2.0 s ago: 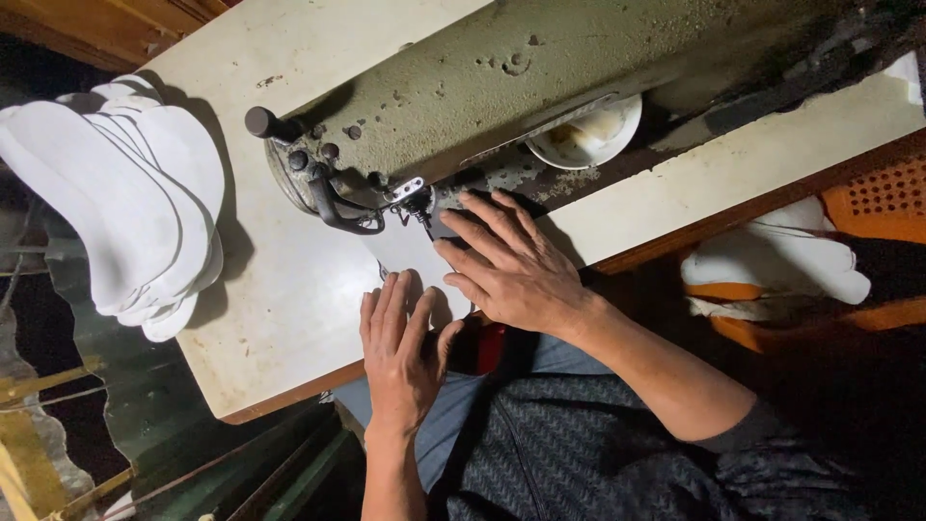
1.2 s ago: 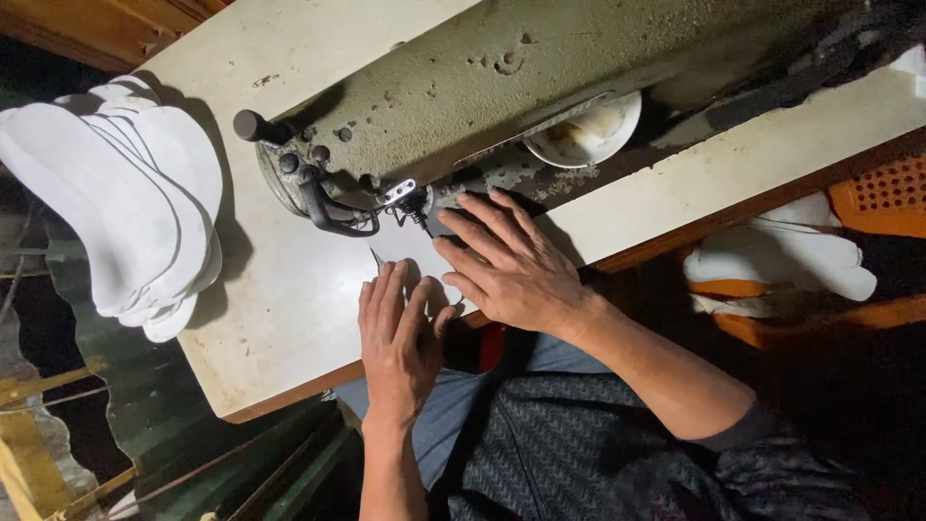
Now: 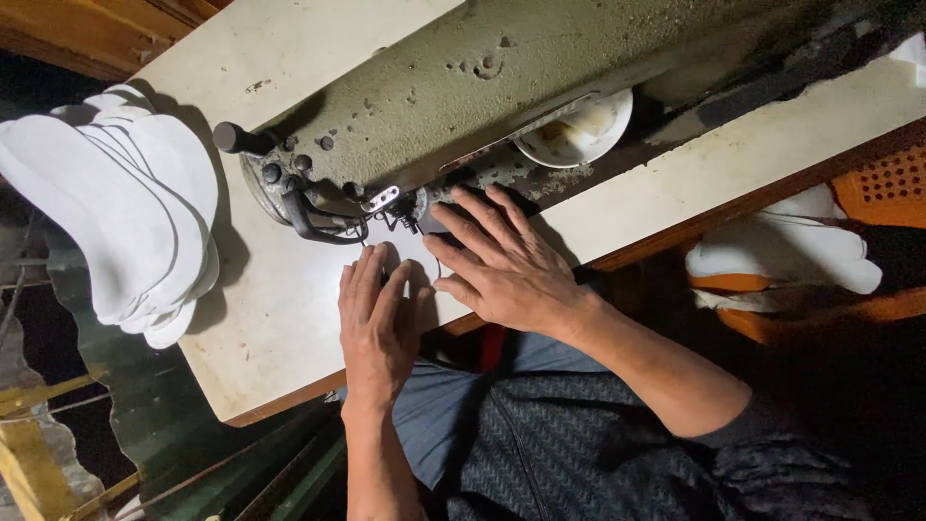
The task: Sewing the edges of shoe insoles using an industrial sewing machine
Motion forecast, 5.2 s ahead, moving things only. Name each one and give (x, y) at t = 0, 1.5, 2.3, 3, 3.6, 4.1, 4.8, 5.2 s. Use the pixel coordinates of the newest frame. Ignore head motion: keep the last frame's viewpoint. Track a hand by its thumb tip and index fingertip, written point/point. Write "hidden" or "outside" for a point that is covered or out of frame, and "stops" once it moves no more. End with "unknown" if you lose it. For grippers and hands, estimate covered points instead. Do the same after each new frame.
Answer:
white shoe insole: (396, 240) (389, 237) (384, 231) (379, 222) (377, 224) (292, 234) (311, 264) (337, 282)
left hand: (426, 288)/(410, 263) (408, 263)/(373, 224) (399, 249)/(371, 210) (398, 232)/(361, 226) (396, 243)/(365, 209) (393, 258)/(365, 229) (391, 266)/(378, 233) (397, 275)/(378, 244)
right hand: (432, 285)/(425, 242) (412, 285)/(415, 233) (413, 288)/(412, 232) (410, 288)/(410, 228) stops

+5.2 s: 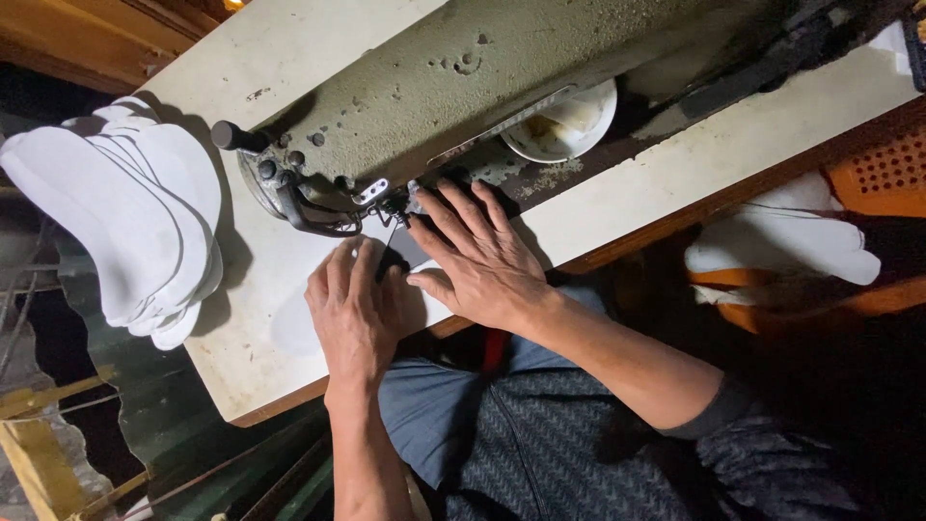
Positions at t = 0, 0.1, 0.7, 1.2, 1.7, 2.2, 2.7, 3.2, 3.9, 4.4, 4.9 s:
white shoe insole: (336, 279) (345, 284) (392, 254) (408, 267) (405, 263) (401, 262) (400, 256) (398, 254) (392, 246) (388, 243) (386, 240)
left hand: (394, 272)/(375, 242) (401, 280)/(383, 248) (437, 301)/(435, 284) (452, 361)/(429, 311) (451, 352)/(422, 306) (445, 345)/(418, 302) (438, 337)/(413, 297) (433, 327)/(407, 290) (425, 314)/(399, 279) (421, 302)/(394, 267) (415, 293)/(388, 259)
right hand: (408, 279)/(405, 220) (410, 277)/(405, 220) (436, 257)/(413, 222) stops

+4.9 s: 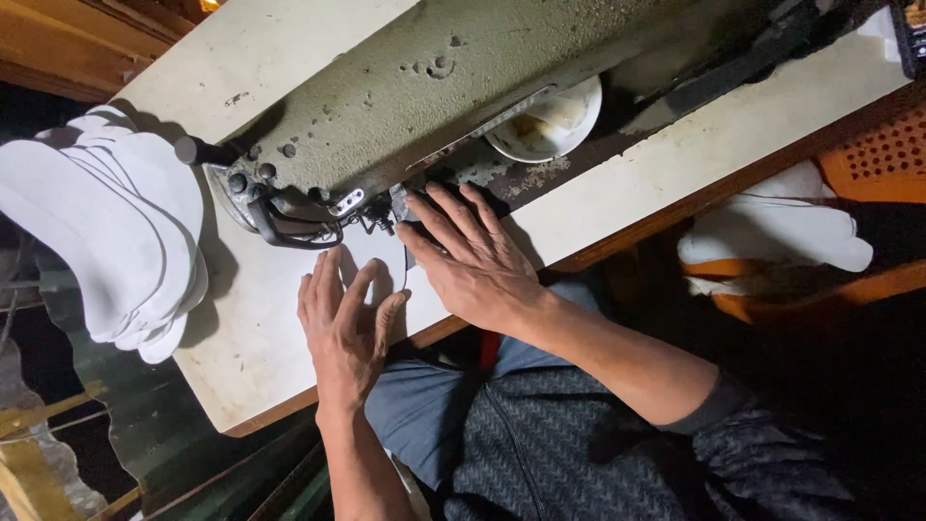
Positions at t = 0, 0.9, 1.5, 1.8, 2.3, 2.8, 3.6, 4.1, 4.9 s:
white shoe insole: (370, 245) (370, 242) (371, 245) (368, 246) (370, 247) (370, 241) (361, 236) (355, 231) (277, 227)
left hand: (402, 297)/(374, 263) (400, 280)/(357, 247) (391, 283)/(358, 249) (387, 279)/(359, 247) (386, 274)/(352, 241) (389, 265)/(353, 234) (389, 247)/(350, 232) (383, 246)/(341, 208) (373, 250)/(343, 230)

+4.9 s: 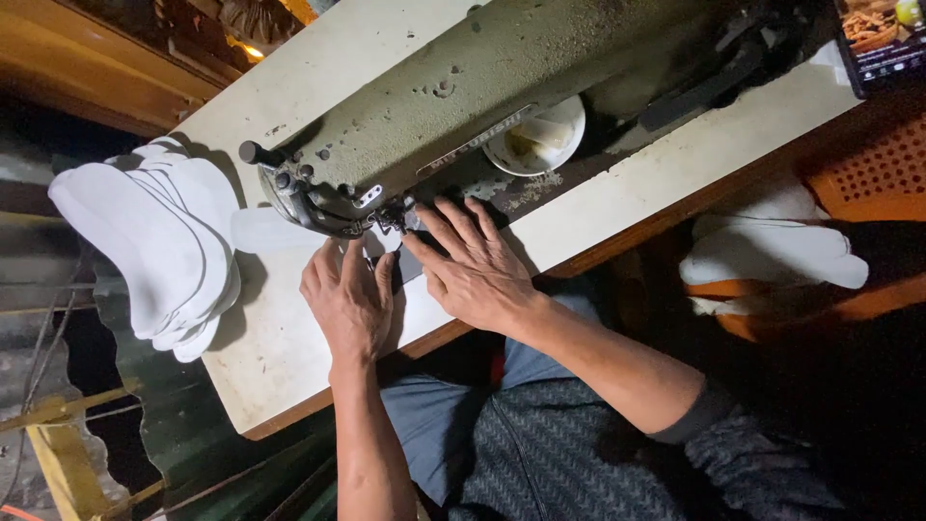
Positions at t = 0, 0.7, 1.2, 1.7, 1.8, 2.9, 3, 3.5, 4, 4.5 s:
white shoe insole: (307, 234) (304, 262) (323, 281) (374, 262) (379, 258) (397, 274) (397, 274) (400, 266) (400, 262) (398, 256)
left hand: (389, 257)/(363, 240) (385, 259)/(361, 244) (387, 267)/(365, 245) (410, 289)/(385, 261) (413, 294)/(390, 263) (451, 341)/(421, 302) (450, 344)/(421, 304) (451, 339)/(433, 307) (448, 324)/(432, 299) (441, 312)/(422, 288)

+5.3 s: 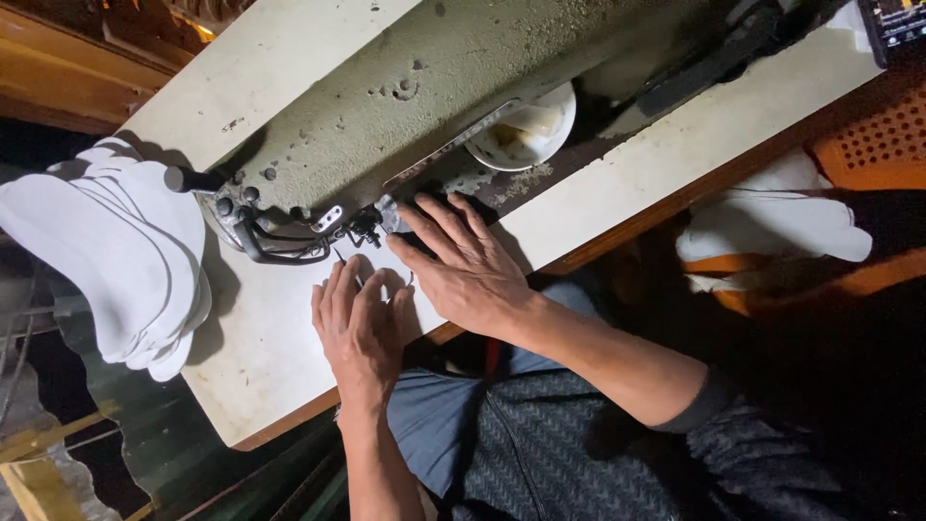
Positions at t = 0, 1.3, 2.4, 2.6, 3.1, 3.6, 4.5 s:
white shoe insole: (368, 258) (357, 244) (289, 301) (303, 317) (368, 271) (375, 276) (368, 271)
left hand: (406, 293)/(381, 273) (372, 258)/(350, 238) (385, 270)/(361, 247) (383, 277)/(364, 252) (419, 316)/(399, 289) (434, 337)/(408, 304) (412, 329)/(389, 303)
right hand: (419, 268)/(389, 239) (393, 279)/(385, 244) (389, 281)/(377, 247) (394, 277)/(378, 247) (403, 271)/(383, 245) stops

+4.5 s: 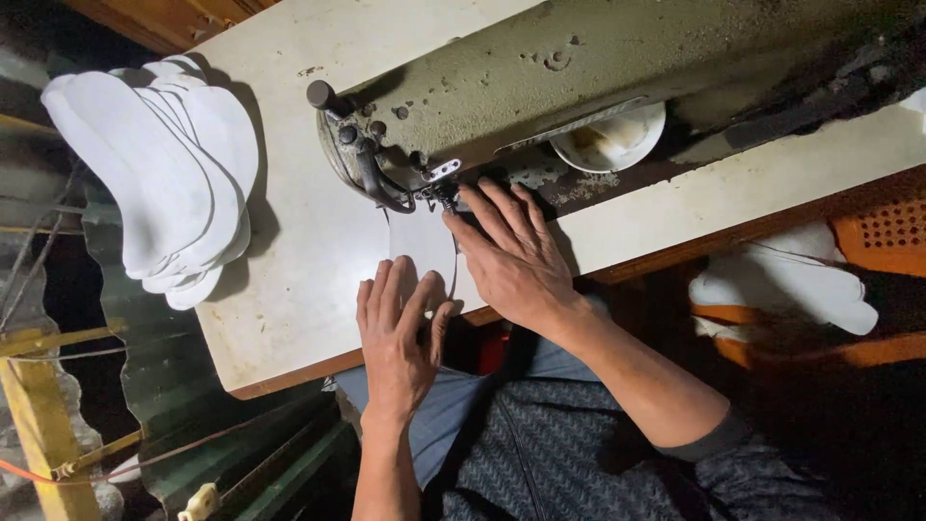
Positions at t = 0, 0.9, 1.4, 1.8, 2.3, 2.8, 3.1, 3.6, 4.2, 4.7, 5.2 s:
white shoe insole: (421, 240) (414, 227) (416, 223) (416, 221) (418, 218) (416, 215) (412, 215) (317, 184) (322, 243) (395, 240) (423, 253)
left hand: (452, 306)/(435, 276) (429, 278)/(420, 254) (419, 262)/(412, 236) (419, 250)/(408, 226) (417, 240)/(402, 219) (422, 234)/(399, 219) (425, 234)/(398, 221) (421, 234)/(402, 213) (420, 239)/(406, 220) (438, 281)/(422, 246) (484, 317)/(469, 279)

